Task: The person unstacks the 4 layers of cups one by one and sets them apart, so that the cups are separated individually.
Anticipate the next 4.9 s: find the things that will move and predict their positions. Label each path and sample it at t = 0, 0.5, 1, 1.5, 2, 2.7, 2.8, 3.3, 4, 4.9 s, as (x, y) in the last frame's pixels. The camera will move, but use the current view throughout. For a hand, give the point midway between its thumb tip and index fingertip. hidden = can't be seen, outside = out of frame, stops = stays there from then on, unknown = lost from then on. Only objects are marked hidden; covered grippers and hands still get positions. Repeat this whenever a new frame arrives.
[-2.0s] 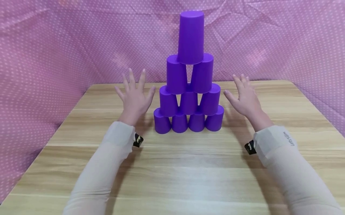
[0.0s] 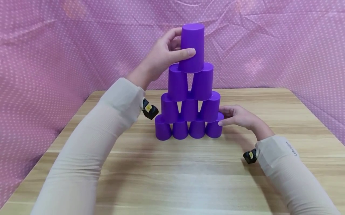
purple plastic cup: (192, 48) (192, 48) (186, 39) (160, 33) (135, 41) (120, 67) (118, 70) (117, 87) (119, 106) (121, 112)
left hand: (190, 43) (191, 44) (185, 34) (159, 27) (133, 35) (118, 62) (116, 65) (115, 82) (115, 102) (117, 108)

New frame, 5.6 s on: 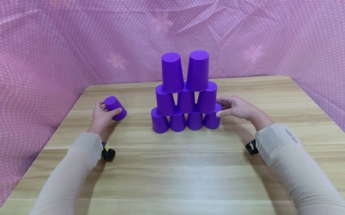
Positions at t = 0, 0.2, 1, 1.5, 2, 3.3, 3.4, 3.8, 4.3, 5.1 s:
purple plastic cup: (172, 73) (172, 73) (172, 73) (172, 73) (172, 73) (174, 73) (174, 73) (173, 71) (168, 64) (138, 51)
left hand: (111, 105) (111, 104) (109, 81) (133, 72) (153, 68) (170, 73) (170, 73) (170, 70) (165, 64) (136, 51)

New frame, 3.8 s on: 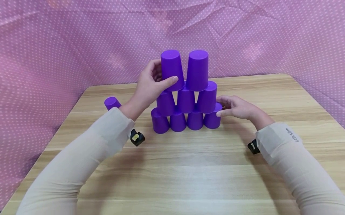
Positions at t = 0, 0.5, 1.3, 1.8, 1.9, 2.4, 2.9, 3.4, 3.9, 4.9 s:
purple plastic cup: (172, 70) (167, 63) (137, 51) (115, 58) (111, 61) (97, 71) (88, 80) (85, 90) (90, 100) (96, 109)
left hand: (169, 70) (164, 64) (135, 51) (114, 58) (110, 61) (96, 70) (86, 79) (83, 89) (88, 99) (96, 107)

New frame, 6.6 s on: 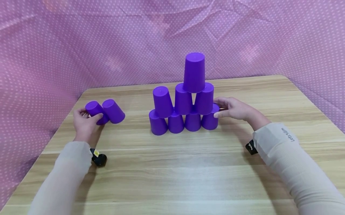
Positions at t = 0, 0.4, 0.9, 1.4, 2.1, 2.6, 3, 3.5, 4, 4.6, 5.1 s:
purple plastic cup: (194, 72) (194, 72) (194, 72) (194, 72) (194, 72) (194, 72) (194, 72) (194, 72) (195, 73) (193, 69) (184, 65)
left hand: (92, 111) (89, 104) (89, 91) (108, 80) (142, 67) (165, 68) (179, 71) (190, 71) (194, 73) (192, 71) (183, 68)

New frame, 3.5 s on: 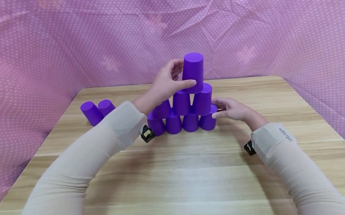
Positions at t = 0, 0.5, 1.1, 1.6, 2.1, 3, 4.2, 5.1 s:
purple plastic cup: (192, 73) (193, 73) (191, 70) (182, 65) (164, 63) (127, 67) (109, 101) (100, 119)
left hand: (188, 71) (192, 74) (191, 72) (182, 68) (164, 65) (127, 68) (109, 100) (100, 117)

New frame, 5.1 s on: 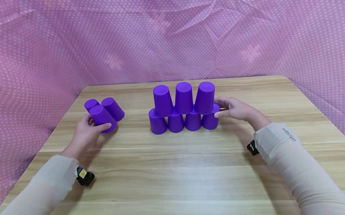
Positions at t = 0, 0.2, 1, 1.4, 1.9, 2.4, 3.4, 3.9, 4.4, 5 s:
left hand: (103, 117) (101, 119) (100, 121) (99, 122) (96, 117) (92, 101) (136, 84) (158, 89) (164, 92) (164, 92)

